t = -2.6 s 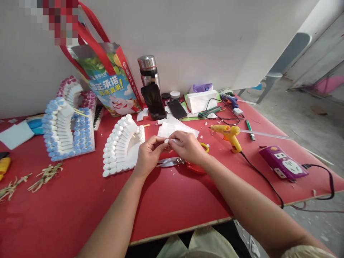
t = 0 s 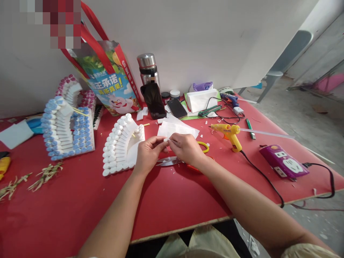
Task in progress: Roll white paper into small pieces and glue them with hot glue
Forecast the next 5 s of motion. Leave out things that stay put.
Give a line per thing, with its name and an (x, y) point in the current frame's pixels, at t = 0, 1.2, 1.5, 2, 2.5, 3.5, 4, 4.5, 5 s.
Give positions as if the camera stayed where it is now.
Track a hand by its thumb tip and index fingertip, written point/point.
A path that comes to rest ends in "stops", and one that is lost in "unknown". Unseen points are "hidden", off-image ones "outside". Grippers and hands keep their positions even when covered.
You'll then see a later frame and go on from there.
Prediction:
left hand: (169, 142)/(168, 140) (168, 141)/(170, 140) (169, 142)/(169, 143) (170, 143)/(166, 143) (167, 141)/(167, 141) (168, 141)/(165, 140) (169, 144)/(167, 141) (169, 144)/(169, 141) (171, 147)/(165, 147)
right hand: (171, 142)/(174, 148) (170, 141)/(172, 147) (171, 142)/(172, 146) (171, 143)/(172, 147) (169, 136)/(168, 141) (172, 143)/(174, 147) (172, 143)/(173, 146) (172, 141)/(171, 144) (172, 145)/(170, 149)

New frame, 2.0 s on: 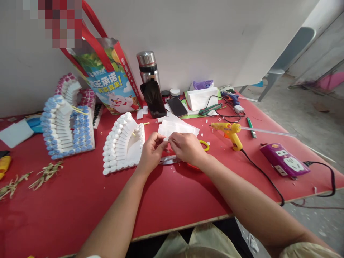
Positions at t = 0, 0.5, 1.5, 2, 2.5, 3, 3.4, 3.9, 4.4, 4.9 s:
left hand: (170, 142)/(166, 142) (167, 139)/(167, 140) (167, 139)/(165, 139) (169, 142)/(167, 140) (169, 142)/(169, 140) (171, 146)/(165, 146) (170, 143)/(171, 137) stops
right hand: (171, 142)/(172, 146) (169, 135)/(167, 140) (172, 142)/(174, 146) (172, 142)/(173, 145) (171, 140)/(171, 143) (172, 144)/(169, 147) (170, 141)/(171, 145) (173, 130)/(172, 136) (170, 138)/(174, 138) (172, 140)/(172, 143)

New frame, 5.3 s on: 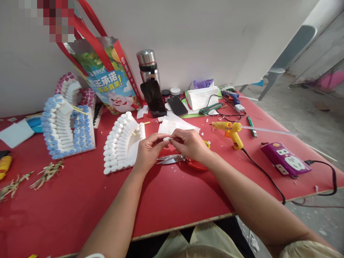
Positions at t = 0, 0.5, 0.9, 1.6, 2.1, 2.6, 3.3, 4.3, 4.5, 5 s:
right hand: (174, 142)/(173, 144) (171, 131)/(173, 138) (170, 138)/(172, 140) (171, 141)/(172, 141) (173, 141)/(172, 143) (170, 139)/(170, 140) (169, 138)/(170, 139) (171, 131)/(170, 138) (173, 134)/(170, 138) (170, 138)/(169, 138)

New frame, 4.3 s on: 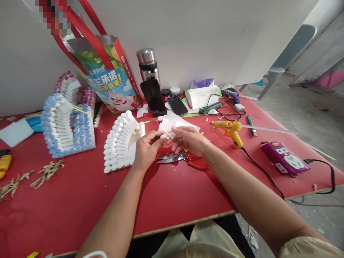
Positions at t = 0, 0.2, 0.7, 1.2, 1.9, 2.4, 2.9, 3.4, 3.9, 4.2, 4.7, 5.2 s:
left hand: (167, 139)/(167, 134) (168, 139)/(169, 135) (169, 139)/(169, 135) (169, 140)/(169, 137) (169, 141)/(168, 137) (170, 141)/(169, 138) (170, 140)/(170, 140) (171, 143)/(167, 145) (170, 143)/(166, 143) (169, 141)/(171, 137) (168, 138)/(170, 135) (165, 142)/(168, 142)
right hand: (171, 130)/(169, 137) (173, 133)/(169, 137) (170, 137)/(169, 137) (169, 137)/(172, 142) (171, 139)/(170, 140) (172, 140)/(169, 142) (172, 138)/(170, 140) (173, 140)/(169, 143) (170, 142)/(167, 143) (171, 138)/(170, 140) (170, 136)/(171, 138) (173, 129)/(174, 134)

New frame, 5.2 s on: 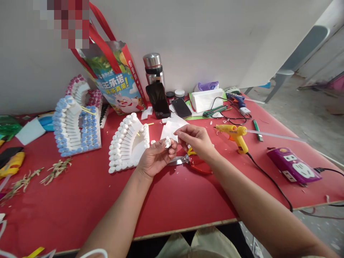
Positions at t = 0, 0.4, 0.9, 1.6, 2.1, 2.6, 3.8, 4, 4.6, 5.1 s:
small rolled white paper piece: (168, 142) (171, 141) (165, 136) (163, 136) (165, 137) (164, 138) (169, 138) stops
yellow hot glue gun: (235, 134) (235, 134) (235, 134) (235, 134) (235, 134) (229, 135) (201, 140) stops
left hand: (170, 146)/(172, 145) (173, 142)/(174, 142) (167, 137)/(166, 135) (166, 137)/(164, 136) (167, 139)/(165, 137) (167, 139)/(166, 139) (171, 139)/(169, 137) stops
right hand: (178, 133)/(178, 137) (173, 140)/(173, 141) (186, 125)/(185, 131) (184, 136)/(191, 144) (240, 151)/(249, 148) (222, 142)/(223, 143) (193, 144)/(195, 151) (191, 145)/(193, 152) (189, 147)/(187, 150) (191, 146)/(189, 147)

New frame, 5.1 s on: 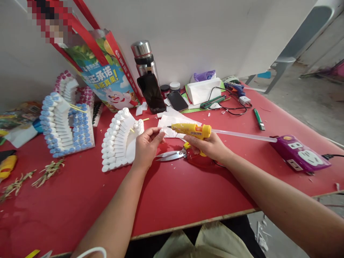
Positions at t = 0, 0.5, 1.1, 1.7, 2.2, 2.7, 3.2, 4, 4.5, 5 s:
yellow hot glue gun: (195, 133) (195, 132) (195, 132) (195, 133) (193, 135) (194, 134) (196, 133) (199, 130) (198, 129) (224, 120)
right hand: (185, 138)/(184, 140) (185, 138)/(181, 138) (185, 139)/(181, 137) (185, 139)/(180, 136) (184, 141)/(180, 139) (184, 141)/(180, 138) (185, 138)/(182, 137) (187, 135)/(186, 139) (187, 134)/(187, 138) (214, 124)/(222, 130)

